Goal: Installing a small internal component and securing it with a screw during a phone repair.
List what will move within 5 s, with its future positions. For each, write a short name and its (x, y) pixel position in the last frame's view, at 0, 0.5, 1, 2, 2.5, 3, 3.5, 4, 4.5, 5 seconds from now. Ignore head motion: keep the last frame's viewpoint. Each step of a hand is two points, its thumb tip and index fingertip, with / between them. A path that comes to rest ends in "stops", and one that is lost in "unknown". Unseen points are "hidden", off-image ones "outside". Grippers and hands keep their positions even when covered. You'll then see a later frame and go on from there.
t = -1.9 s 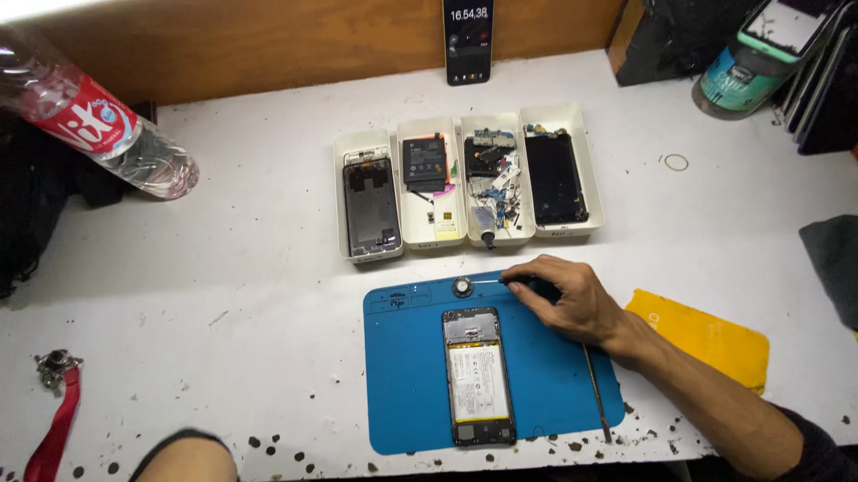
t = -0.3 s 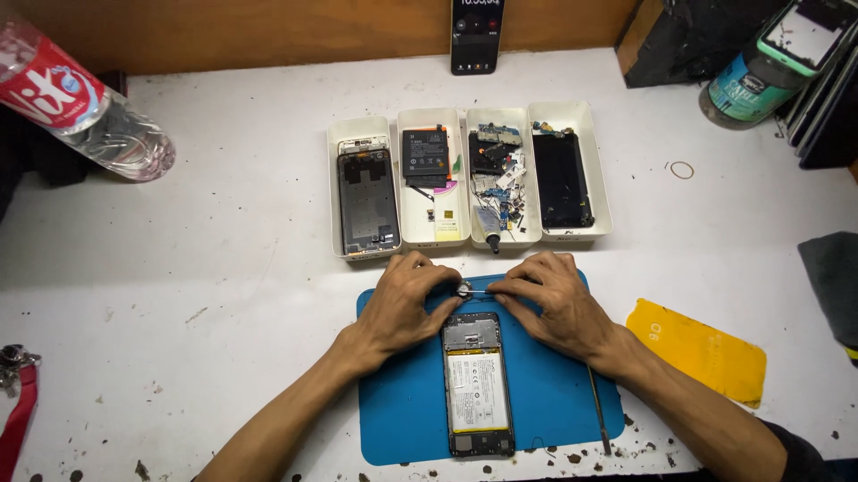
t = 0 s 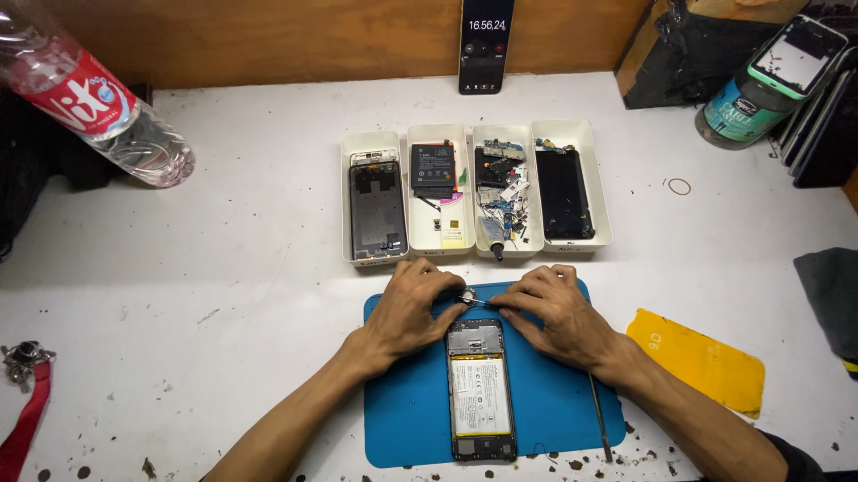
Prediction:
small black precision screwdriver: (491, 304) (497, 306) (493, 305) (497, 302) (500, 302) (499, 301) (559, 278) (567, 271) (544, 303) (440, 373)
left hand: (459, 307)/(464, 289) (458, 308)/(462, 291) (459, 307)/(462, 291) (457, 306)/(462, 291) (458, 307)/(463, 291) (457, 308)/(463, 288) (400, 306)/(410, 277) (372, 318)/(370, 302) (366, 310)/(369, 294) (357, 309)/(362, 293)
right hand: (506, 308)/(496, 303) (509, 308)/(502, 306) (507, 307)/(499, 305) (508, 303)/(501, 301) (511, 304)/(505, 302) (513, 302)/(505, 300) (573, 282)/(564, 262) (579, 273)/(575, 244) (548, 290)/(547, 277) (449, 374)/(439, 368)

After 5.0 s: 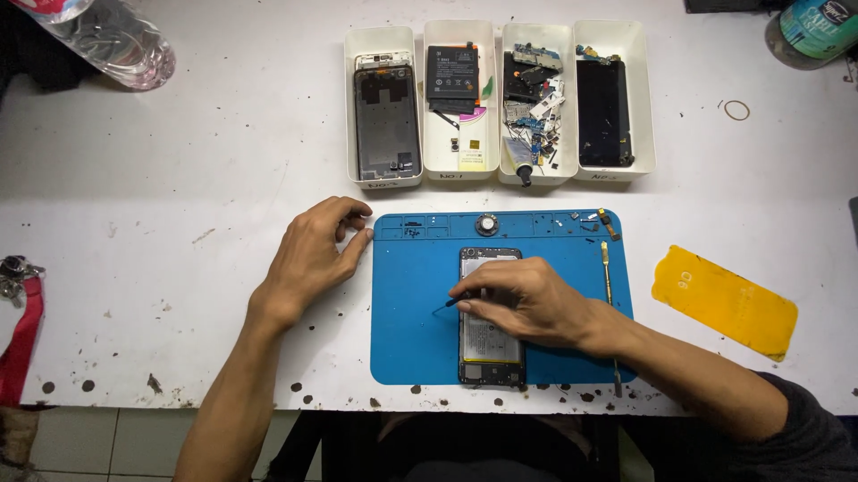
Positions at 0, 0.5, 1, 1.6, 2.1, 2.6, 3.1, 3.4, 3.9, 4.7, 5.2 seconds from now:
small black precision screwdriver: (454, 301) (446, 308) (505, 253) (518, 236) (510, 250) (517, 248) (535, 234) (533, 236) (533, 236) (528, 239) (518, 251)
left hand: (365, 231)/(370, 215) (365, 233)/(370, 216) (381, 236)/(390, 220) (435, 268)/(467, 273) (434, 266)/(458, 271) (437, 264)/(463, 269) (438, 265)/(467, 269) (438, 266)/(470, 267) (433, 261)/(484, 242) (436, 259)/(460, 255) (432, 261)/(456, 257)
right hand: (465, 302)/(454, 296) (458, 310)/(445, 304) (522, 253)/(507, 242) (531, 235)/(520, 224) (523, 248)/(512, 239) (537, 243)/(525, 235) (551, 235)/(543, 227) (550, 234)/(540, 227) (548, 233)/(539, 225) (547, 233)/(538, 228) (537, 245)/(527, 239)

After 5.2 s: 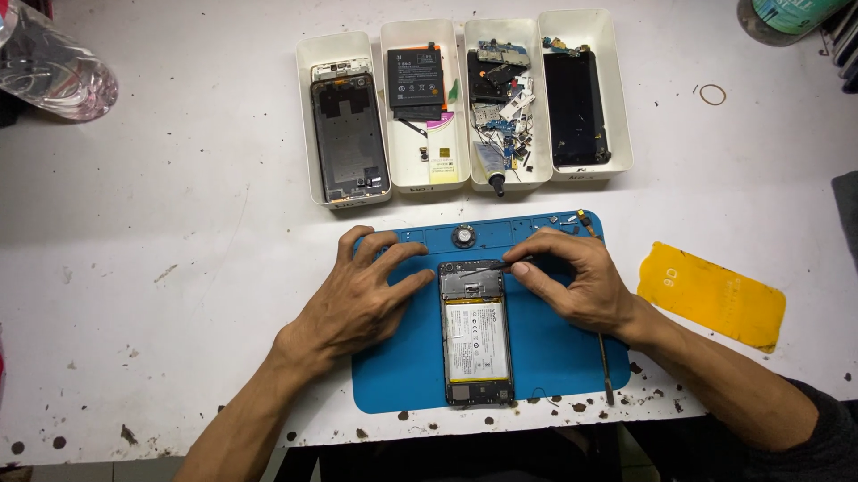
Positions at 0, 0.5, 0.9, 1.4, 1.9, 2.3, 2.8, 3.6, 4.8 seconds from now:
small black precision screwdriver: (495, 266) (481, 286) (480, 285) (480, 286) (480, 285) (493, 272) (512, 259) (510, 276) (457, 281)
left hand: (408, 281)/(433, 275) (412, 284)/(426, 281) (413, 287)/(428, 282) (414, 292)/(430, 290) (418, 300)/(445, 300) (410, 304)/(446, 302) (410, 304)/(445, 298) (422, 318)/(450, 298) (415, 295)/(438, 289)
right hand: (515, 260)/(503, 254) (500, 278)/(486, 277) (499, 277)/(484, 277) (498, 277)/(483, 278) (499, 277)/(484, 277) (509, 267)/(499, 261) (523, 247)/(512, 245) (520, 267)/(506, 262) (466, 270)/(455, 265)

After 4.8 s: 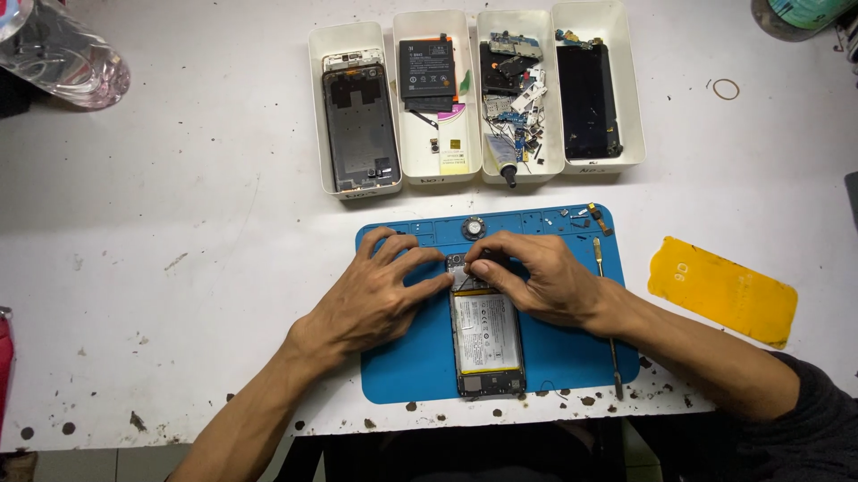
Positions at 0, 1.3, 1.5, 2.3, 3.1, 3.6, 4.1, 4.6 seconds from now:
small black precision screwdriver: (468, 272) (464, 276) (465, 274) (452, 280) (452, 279) (452, 279) hidden hidden
left hand: (424, 287)/(448, 280) (422, 288)/(449, 282) (421, 288)/(449, 281) (403, 268)/(429, 261) (378, 242)/(399, 239) stops
right hand: (477, 261)/(466, 256) (471, 261)/(461, 255) (470, 259)/(460, 256) (457, 283)/(445, 280) stops

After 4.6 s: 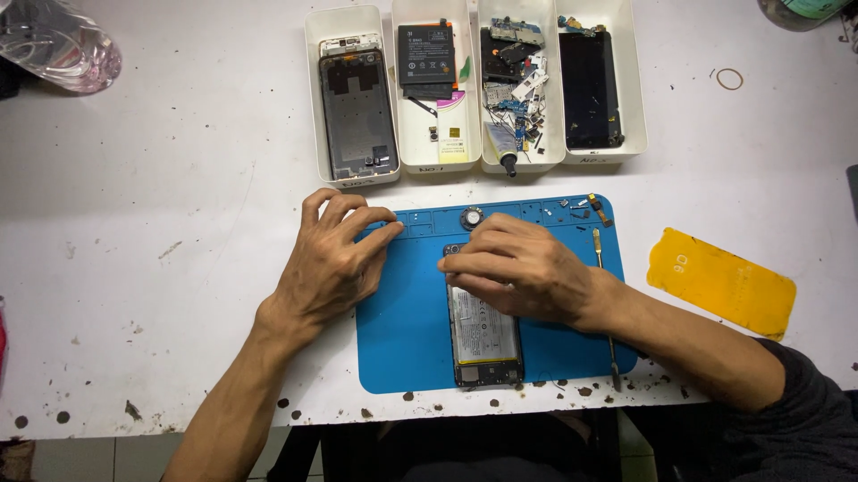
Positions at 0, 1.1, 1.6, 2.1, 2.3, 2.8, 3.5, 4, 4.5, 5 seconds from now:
left hand: (382, 233)/(399, 231) (382, 234)/(400, 231) (384, 236)/(402, 232) (384, 236)/(402, 233) (384, 237)/(402, 233) (384, 237)/(402, 233) (387, 238)/(404, 233) (418, 265)/(442, 262) (419, 270)/(444, 270) (416, 273)/(453, 267)
right hand: (454, 272)/(443, 272) (455, 275)/(434, 275) (447, 279)/(438, 278) (456, 275)/(433, 275) (452, 278)/(435, 278) (452, 277)/(432, 276) (461, 266)/(447, 266) (537, 211)/(522, 205) (504, 255)/(486, 256) (520, 253)/(506, 256)

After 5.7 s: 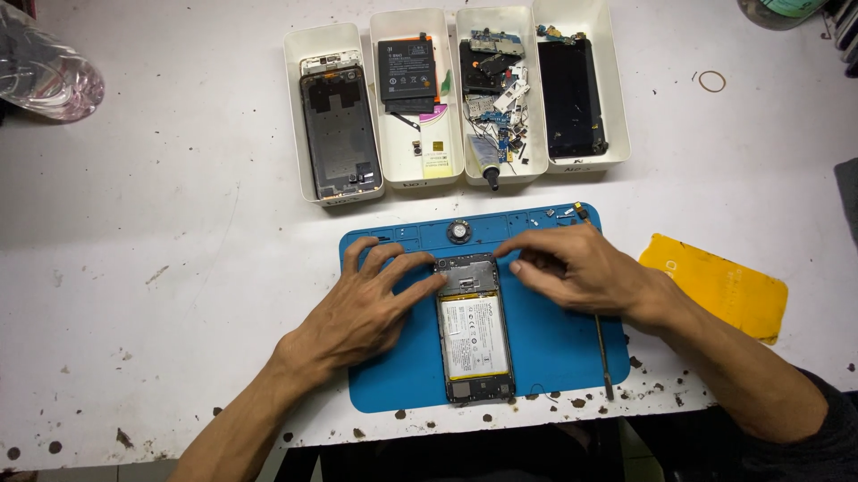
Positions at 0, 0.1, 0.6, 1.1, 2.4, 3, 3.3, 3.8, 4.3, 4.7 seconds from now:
left hand: (403, 291)/(443, 277) (400, 282)/(433, 266) (403, 272)/(406, 270) (404, 282)/(437, 279) (388, 268)/(402, 262) (368, 241)/(370, 235) (390, 145)/(394, 137) (403, 256)/(419, 242) (405, 288)/(427, 288) (409, 284)/(438, 285)
right hand: (514, 262)/(498, 255) (523, 245)/(508, 234) (527, 228)/(507, 231) (515, 260)/(489, 265) (555, 194)/(534, 181) (529, 257)/(505, 248) outside/(355, 480) (486, 296)/(476, 284) (495, 297)/(484, 289) (496, 304)/(484, 293)

